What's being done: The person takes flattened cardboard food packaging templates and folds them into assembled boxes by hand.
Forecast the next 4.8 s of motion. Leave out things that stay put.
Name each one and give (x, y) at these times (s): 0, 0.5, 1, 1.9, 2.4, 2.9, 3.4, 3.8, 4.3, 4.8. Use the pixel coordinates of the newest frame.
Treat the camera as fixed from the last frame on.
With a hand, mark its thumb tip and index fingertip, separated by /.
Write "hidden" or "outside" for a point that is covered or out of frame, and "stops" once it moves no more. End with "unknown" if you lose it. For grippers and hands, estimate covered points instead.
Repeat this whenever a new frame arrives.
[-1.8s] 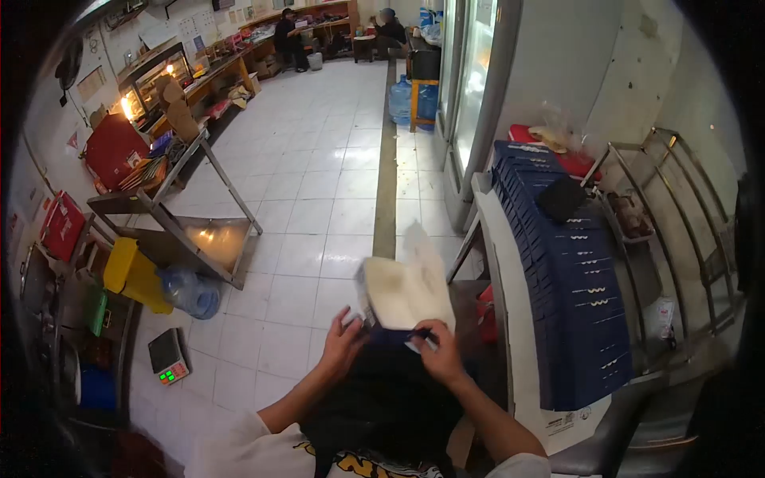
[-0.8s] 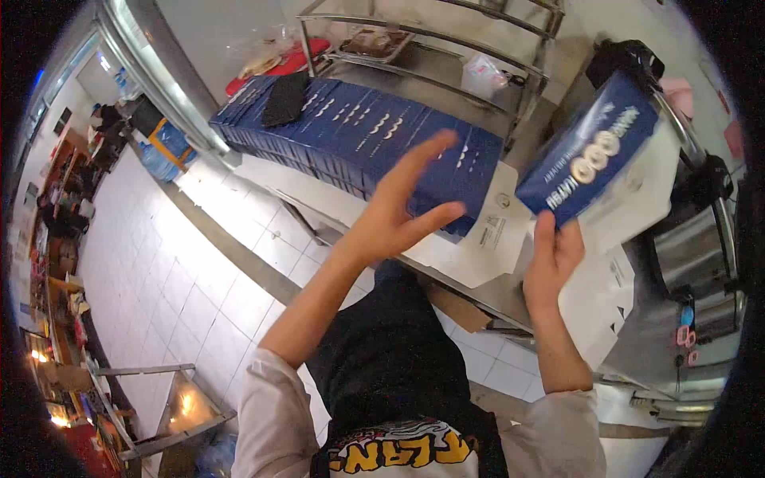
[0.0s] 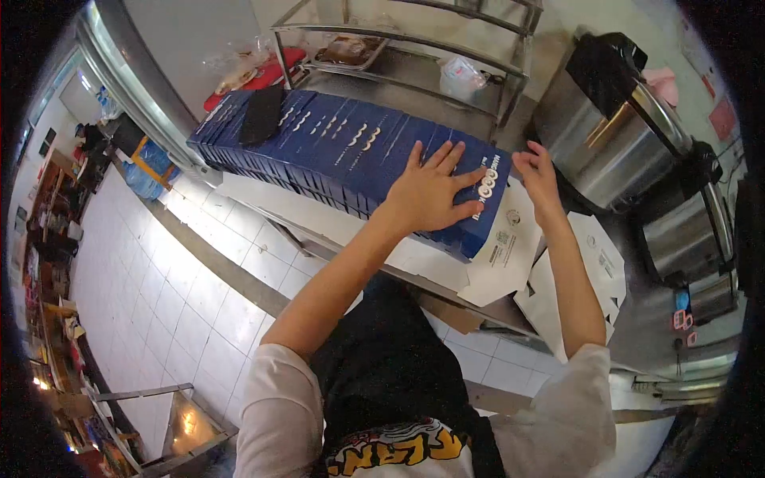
left hand: (478, 211)/(482, 168) (480, 207)/(474, 154) (477, 212)/(480, 173) (476, 214)/(482, 178) (478, 214)/(485, 177) (478, 217)/(484, 177) (474, 208)/(476, 166) (476, 210)/(476, 155) (437, 241)/(482, 165) unknown
right hand: (512, 158)/(512, 154) (495, 154)/(490, 149) (512, 145)/(498, 143) (514, 156)/(504, 155) (521, 150)/(509, 151) (520, 160)/(507, 160) (496, 167)/(472, 170) (477, 168)/(476, 154) (444, 254)/(444, 234) (475, 218)/(458, 210)

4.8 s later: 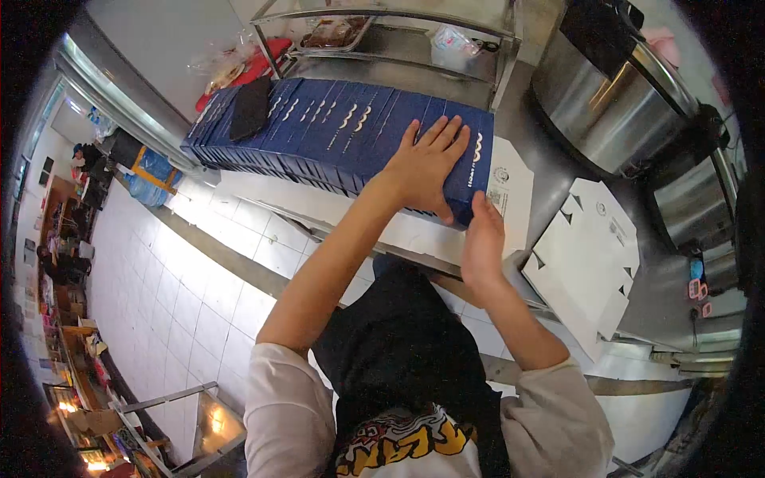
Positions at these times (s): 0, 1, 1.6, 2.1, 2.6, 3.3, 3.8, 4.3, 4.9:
blue and white cardboard food box: (583, 263) (593, 264) (544, 293) (422, 344) (184, 473) (306, 391) (303, 381) (274, 320) (282, 361)
right hand: (476, 191)/(459, 184) (547, 308)/(560, 258) unknown

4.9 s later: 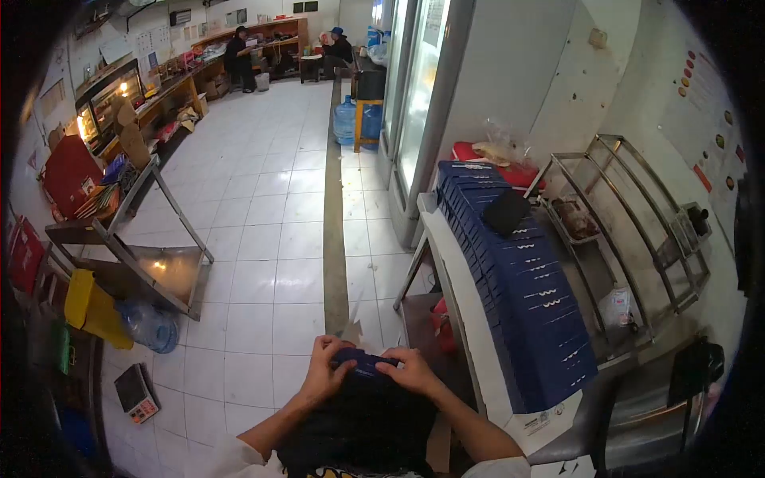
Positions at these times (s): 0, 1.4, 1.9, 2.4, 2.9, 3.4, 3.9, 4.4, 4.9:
blue and white cardboard food box: (362, 358) (382, 335) (343, 348) (323, 355) (338, 347) (345, 347) (359, 349) (357, 358) (350, 365)
left hand: (352, 362)/(349, 345) (326, 347)/(322, 330) (341, 329)/(354, 331) (349, 344)/(351, 345) (350, 331)/(357, 332) (365, 339)/(372, 343) (350, 383)/(347, 377) (337, 385)/(338, 390) (353, 396)/(354, 396)
right hand: (377, 366)/(381, 361) (412, 330)/(417, 321) (384, 364)/(368, 345) (362, 378)/(367, 336) (384, 359)/(376, 348) (383, 355)/(382, 339) (378, 356)/(373, 348) (367, 363)/(366, 356) (355, 387)/(348, 378)

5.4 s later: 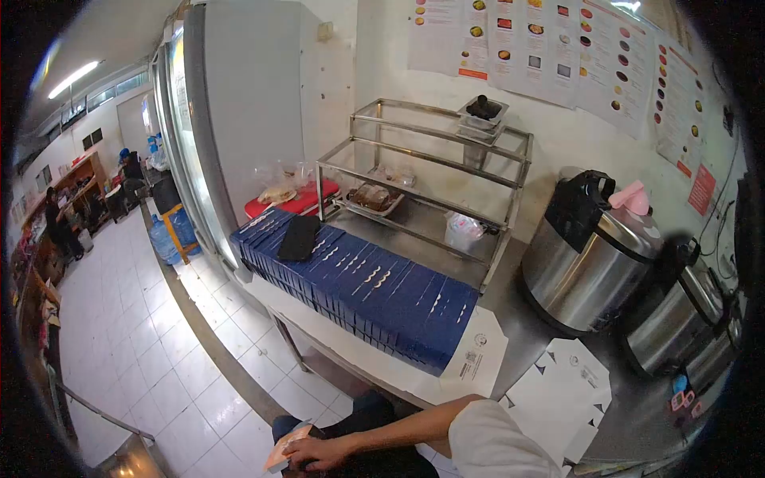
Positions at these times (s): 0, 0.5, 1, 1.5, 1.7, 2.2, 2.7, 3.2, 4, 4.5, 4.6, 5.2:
blue and white cardboard food box: (287, 448) (249, 416) (299, 329) (482, 342) (479, 343) (479, 351) (477, 344) (469, 349) (470, 343) (471, 341) (472, 340) (468, 346)
left hand: (297, 467)/(302, 471) (244, 439)/(235, 427) (269, 388)/(265, 365) (452, 371)/(473, 313) (457, 366)/(473, 311) (466, 341)/(473, 310) (469, 339)/(469, 302) unknown
right hand: (312, 471)/(293, 467) (283, 434)/(273, 424) (347, 425)/(348, 373) (477, 340)/(471, 333) (472, 344)/(465, 338) (488, 297)/(491, 294) (477, 291)/(476, 292) (479, 314)/(477, 306) (476, 301)/(473, 292) (468, 365)/(447, 363) (469, 366)/(448, 367) (515, 444)/(528, 409)

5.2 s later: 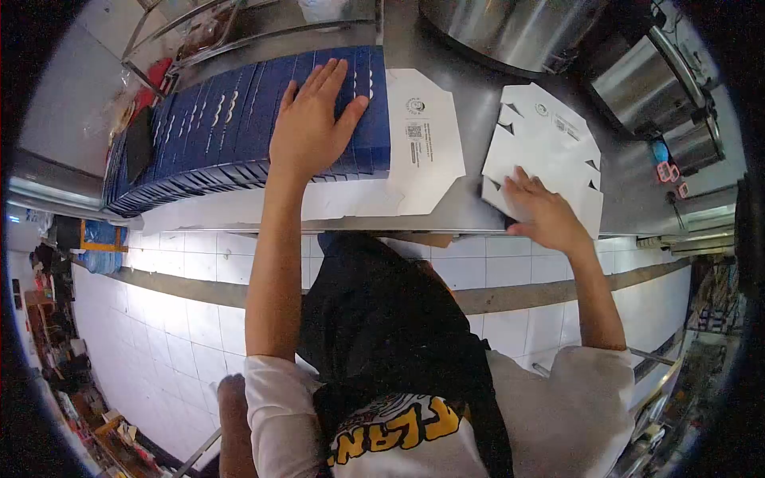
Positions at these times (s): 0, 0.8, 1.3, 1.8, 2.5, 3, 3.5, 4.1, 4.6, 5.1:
blue and white cardboard food box: (544, 155) (544, 153) (608, 57) outside (279, 417) (286, 424) (280, 423) (239, 402) (233, 384) (228, 373)
left hand: (361, 100)/(339, 64) (357, 102)/(334, 66) (312, 130)/(260, 68) (201, 457)/(190, 450) (283, 370)/(289, 362) (297, 378)/(300, 369) (282, 387)/(280, 382) (254, 388)/(233, 392) (257, 386)/(249, 388) (259, 368)/(249, 375)
right hand: (513, 233)/(510, 182) (545, 194)/(542, 184) (675, 89)/(685, 68) (161, 427)/(145, 421) (277, 361)/(268, 359) (290, 373)/(287, 378) (277, 354)/(273, 350) (263, 348)/(266, 340) (264, 344)/(263, 334) (268, 344)/(266, 334)

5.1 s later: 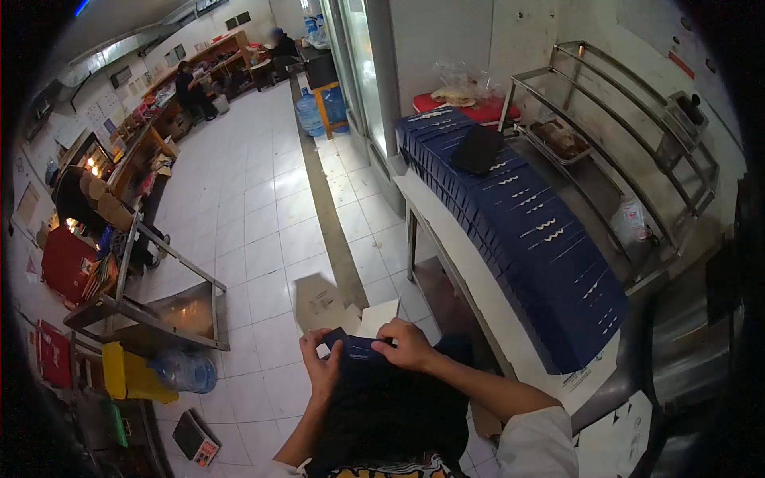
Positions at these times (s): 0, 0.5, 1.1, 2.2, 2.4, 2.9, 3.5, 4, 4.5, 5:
blue and white cardboard food box: (347, 329) (356, 329) (352, 316) (299, 351) (301, 358) (312, 349) (356, 341) (356, 346) (346, 354) (347, 349)
left hand: (340, 343)/(327, 334) (346, 351)/(335, 332) (320, 346)/(319, 344) (333, 338)/(344, 336) (331, 338)/(342, 338) (335, 339)/(349, 342) (351, 366)/(352, 366) (344, 379)/(346, 387) (353, 383)/(352, 390) (331, 369)/(325, 360)
right hand: (374, 347)/(380, 341) (374, 341)/(379, 337) (385, 316)/(398, 293) (362, 353)/(353, 323) (364, 355)/(353, 342) (359, 356)/(352, 341) (381, 331)/(377, 327) (372, 345)/(368, 332) (360, 371)/(354, 355) (370, 360)/(363, 354)

